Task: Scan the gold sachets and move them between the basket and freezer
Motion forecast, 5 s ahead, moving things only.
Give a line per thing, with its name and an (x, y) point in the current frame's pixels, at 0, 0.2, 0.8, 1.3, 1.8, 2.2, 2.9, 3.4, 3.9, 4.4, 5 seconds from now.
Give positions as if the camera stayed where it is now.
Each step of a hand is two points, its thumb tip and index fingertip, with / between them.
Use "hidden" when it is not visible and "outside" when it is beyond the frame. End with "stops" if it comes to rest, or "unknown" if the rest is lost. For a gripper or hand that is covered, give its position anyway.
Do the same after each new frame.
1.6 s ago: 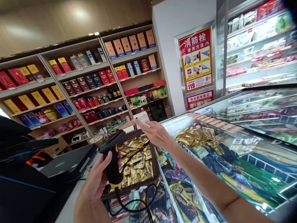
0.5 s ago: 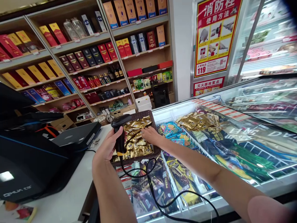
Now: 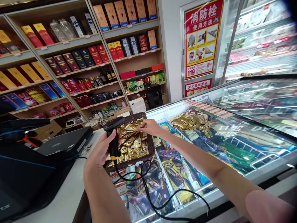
black barcode scanner: (113, 138) (114, 136) (134, 135) (149, 135) (124, 135) (117, 136) (118, 137) (107, 138) (106, 138) (107, 136) (110, 135)
gold sachet: (135, 128) (151, 125) (166, 117) (170, 121) hidden hidden hidden hidden hidden hidden hidden
left hand: (118, 130)/(119, 134) (119, 130)/(120, 133) (139, 132)/(139, 135) (157, 132)/(152, 139) (128, 125)/(129, 133) (120, 127)/(124, 133) (120, 128)/(124, 133) (107, 128)/(113, 132) (106, 128)/(113, 133) (107, 126)/(114, 131) (109, 126)/(115, 131)
right hand: (137, 129)/(143, 129) (155, 126)/(153, 120) (164, 108)/(163, 108) (166, 112)/(165, 112) (162, 107)/(152, 98) (153, 129)/(137, 131) (150, 129)/(140, 130) (133, 138)/(135, 137) (130, 132)/(131, 128) (139, 139)/(135, 138) (146, 143)/(133, 148)

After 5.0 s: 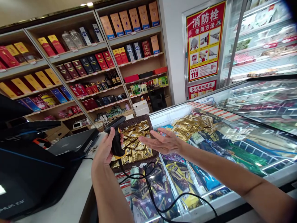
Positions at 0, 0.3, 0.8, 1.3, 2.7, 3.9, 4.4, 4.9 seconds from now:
black barcode scanner: (116, 136) (117, 136) (116, 136) (117, 137) (142, 134) (133, 134) stops
left hand: (116, 128)/(121, 132) (116, 127)/(121, 132) (116, 127)/(121, 132) (116, 127)/(121, 132) (149, 127)/(146, 135) (137, 125)/(138, 132) stops
right hand: (151, 144)/(138, 149) (151, 145)/(140, 150) (149, 139)/(139, 138) (138, 139)/(139, 135) unknown

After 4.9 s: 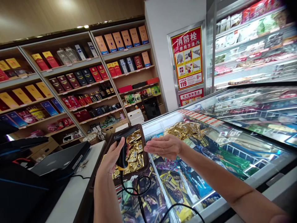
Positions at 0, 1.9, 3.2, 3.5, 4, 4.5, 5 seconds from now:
black barcode scanner: (123, 147) (98, 155) (136, 144) (139, 145) (136, 144) (106, 154) (101, 156)
gold sachet: hidden (128, 148) hidden (160, 125) (172, 126) hidden hidden
left hand: (126, 138)/(128, 145) (101, 144)/(104, 150) (142, 137)/(140, 144) (146, 137)/(143, 144) (142, 137)/(140, 144) (112, 142)/(111, 149) (104, 145)/(107, 151)
right hand: (154, 152)/(145, 154) (127, 152)/(129, 148) unknown

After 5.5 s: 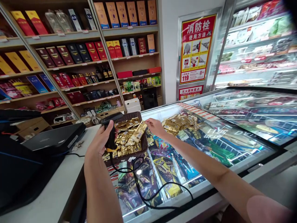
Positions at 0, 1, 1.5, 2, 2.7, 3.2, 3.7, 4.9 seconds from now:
black barcode scanner: (111, 131) (143, 127) (143, 127) (133, 129) (102, 137) (119, 130) (138, 129) (143, 130)
gold sachet: (140, 131) (163, 118) (165, 120) hidden hidden hidden hidden hidden
gold sachet: hidden hidden hidden hidden (121, 144) (147, 126) (163, 122) (165, 122)
left hand: (116, 121)/(116, 127) (150, 121)/(146, 128) (150, 121)/(147, 129) (141, 121)/(137, 128) (108, 125)/(107, 133) (126, 121)/(124, 128) (146, 123)/(142, 131) (151, 126)/(146, 133)
right hand: (145, 123)/(145, 125) (169, 121)/(171, 117) (170, 121)/(171, 117) unknown

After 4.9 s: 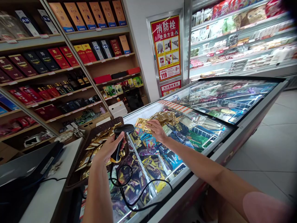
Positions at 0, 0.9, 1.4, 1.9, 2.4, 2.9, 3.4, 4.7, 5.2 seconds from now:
black barcode scanner: (119, 140) (93, 148) (84, 153) (89, 150) (111, 135) (116, 133) (117, 132) (73, 156) (82, 149)
gold sachet: (144, 125) (157, 122) hidden hidden hidden hidden hidden hidden hidden
gold sachet: hidden hidden (117, 143) (123, 140) (132, 116) (136, 116) (136, 116) hidden hidden
gold sachet: hidden hidden hidden hidden hidden hidden hidden (116, 151) (124, 135)
left hand: (126, 134)/(124, 142) (101, 138)/(101, 146) (91, 141)/(92, 150) (94, 138)/(96, 145) (119, 133)/(117, 135) (122, 129)/(121, 134) (123, 128)/(122, 135) (78, 145)/(80, 153) (86, 142)/(92, 148)
right hand: (151, 127)/(143, 126) (164, 123)/(160, 120) (116, 146)/(114, 139) (124, 136)/(125, 133) (137, 118)/(137, 115) (140, 118)/(140, 114) (141, 118)/(140, 114) (117, 159)/(114, 143) (125, 141)/(124, 133)

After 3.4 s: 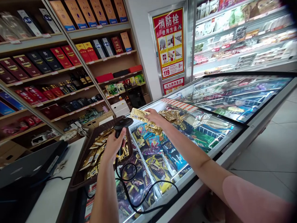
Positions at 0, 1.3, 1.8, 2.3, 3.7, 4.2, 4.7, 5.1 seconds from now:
black barcode scanner: (120, 132) (77, 156) (85, 149) (96, 142) (106, 138) (66, 161) (71, 156) (75, 152)
gold sachet: hidden (120, 150) (127, 134) (144, 116) (152, 120) hidden hidden hidden
gold sachet: hidden hidden hidden hidden hidden hidden (97, 144) (112, 135)
left hand: (127, 128)/(125, 134) (81, 145)/(84, 153) (90, 142)/(95, 148) (101, 135)/(105, 141) (113, 132)/(111, 139) (71, 148)/(75, 155) unknown
right hand: (145, 117)/(144, 113) (121, 159)/(118, 142) (128, 140)/(127, 132) (145, 117)/(144, 113) (153, 118)/(154, 117) (115, 141)/(116, 139) (104, 145)/(99, 147) (113, 136)/(115, 135)

